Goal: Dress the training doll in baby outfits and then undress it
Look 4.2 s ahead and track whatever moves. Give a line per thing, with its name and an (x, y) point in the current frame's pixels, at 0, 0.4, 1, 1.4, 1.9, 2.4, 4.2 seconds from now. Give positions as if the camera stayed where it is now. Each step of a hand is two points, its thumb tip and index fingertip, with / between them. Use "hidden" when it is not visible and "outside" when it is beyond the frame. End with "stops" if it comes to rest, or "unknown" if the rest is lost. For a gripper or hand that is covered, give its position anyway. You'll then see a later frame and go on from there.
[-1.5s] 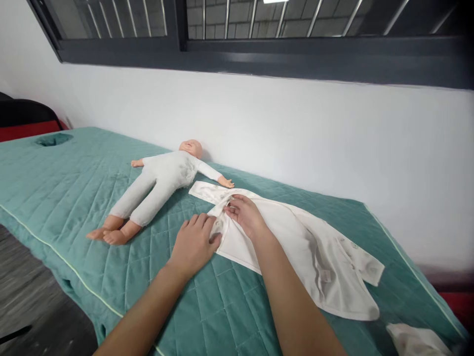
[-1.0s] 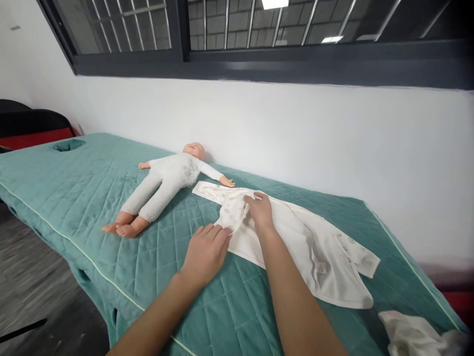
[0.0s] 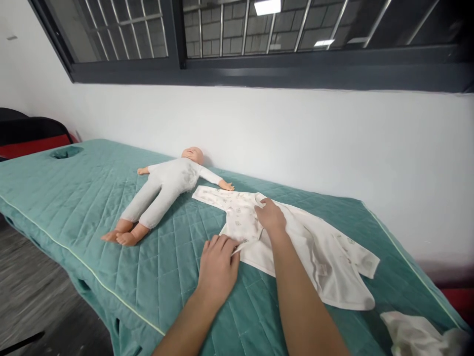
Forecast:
white printed long-sleeved baby shirt: (289, 237) (280, 236) (277, 241) (279, 248) (281, 246) (280, 243) (273, 237)
left hand: (233, 247)/(238, 246) (207, 232)/(205, 220) (240, 251)/(237, 257) (235, 250)/(231, 258) (237, 249)/(232, 259) (254, 242)/(256, 234) (249, 209)/(249, 193)
right hand: (258, 205)/(260, 201) (246, 200)/(244, 202) (235, 225)/(237, 234) (255, 260)/(251, 265) (328, 238)/(330, 235) (278, 236)/(281, 221) (295, 219)/(302, 208)

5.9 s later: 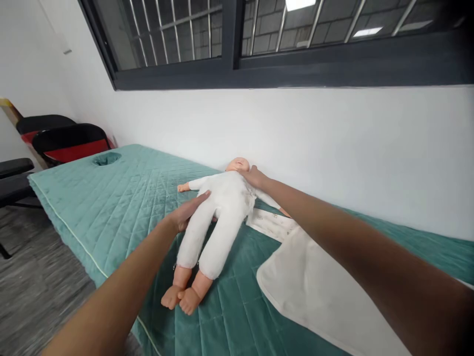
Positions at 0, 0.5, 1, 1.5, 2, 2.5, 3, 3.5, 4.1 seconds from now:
baby training doll with white cloth body: (222, 203) (390, 291) (409, 301) (410, 317) (422, 325) outside outside outside (433, 330)
white printed long-sleeved baby shirt: (326, 282) (326, 282) (326, 282) (315, 308) (317, 300) (337, 308) (343, 313) (345, 309) (330, 297)
left hand: (212, 190)/(218, 200) (376, 271)/(351, 254) (392, 288)/(360, 264) (313, 250)/(309, 245) (301, 239)/(299, 238) (287, 237)/(288, 233) (296, 238)/(295, 236) (309, 241)/(305, 244) (311, 249)/(294, 248)
right hand: (235, 168)/(242, 168) (377, 207)/(389, 199) (388, 222)/(398, 214) (324, 229)/(317, 212) (317, 237)/(312, 223) (333, 255)/(331, 243) (327, 255)/(329, 246) (368, 245)/(360, 230) outside

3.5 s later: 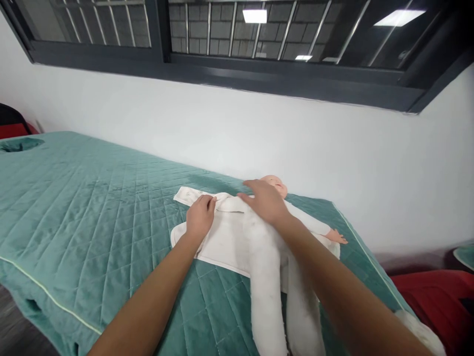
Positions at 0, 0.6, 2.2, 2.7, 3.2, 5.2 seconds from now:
baby training doll with white cloth body: (276, 244) (273, 239) (246, 238) (243, 231) stops
white printed long-sleeved baby shirt: (230, 238) (233, 239) (296, 268) (291, 270) (251, 210) (281, 256)
left hand: (214, 199)/(215, 203) (218, 206)/(209, 209) (262, 213)/(261, 207) (222, 216)/(220, 216) (228, 224)/(224, 227) (307, 228)/(306, 226)
right hand: (244, 194)/(246, 188) (304, 214)/(305, 214) (269, 214)/(272, 208) (268, 214)/(271, 207) (270, 216)/(272, 208) (313, 236)/(314, 243)

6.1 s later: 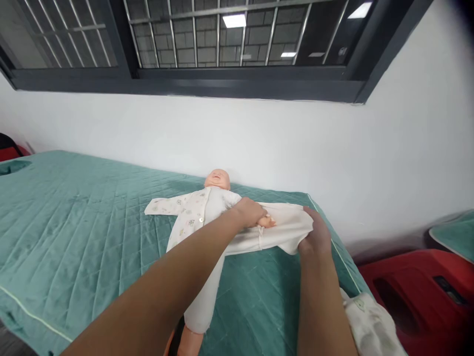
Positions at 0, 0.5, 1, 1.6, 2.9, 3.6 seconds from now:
white printed long-sleeved baby shirt: (244, 241) (241, 232) (206, 223) (198, 219) (196, 224) (196, 226)

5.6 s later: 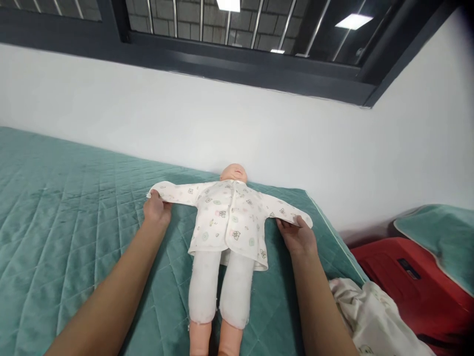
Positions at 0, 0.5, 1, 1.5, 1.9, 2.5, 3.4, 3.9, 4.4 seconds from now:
white printed long-sleeved baby shirt: (230, 218) (231, 219) (229, 217) (229, 217) (232, 216) (234, 219) (224, 259) stops
white printed baby pants: (374, 318) (374, 318) (374, 318) (374, 318) (374, 318) (374, 318) (399, 352) (313, 315) (246, 334)
right hand: (296, 215)/(294, 210) (309, 218)/(311, 212) (278, 211)/(284, 200) (229, 251)/(234, 221) (243, 251)/(243, 247) (264, 240)/(265, 241) (337, 341)/(332, 309) outside/(347, 320) unknown

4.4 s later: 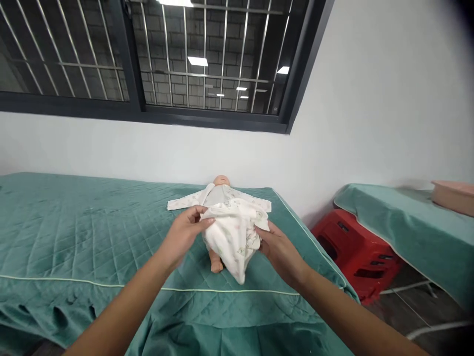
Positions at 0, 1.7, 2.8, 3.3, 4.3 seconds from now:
white printed baby pants: (236, 235) (215, 235) (218, 213) (221, 250) (213, 261)
left hand: (215, 217)/(214, 215) (232, 187)/(222, 181) (209, 160)/(214, 167) (230, 220)/(233, 217) (226, 219)/(231, 223)
right hand: (254, 224)/(246, 217) (235, 151)/(235, 151) (237, 177)/(241, 184) (248, 177)/(250, 189) (227, 227)/(221, 223)

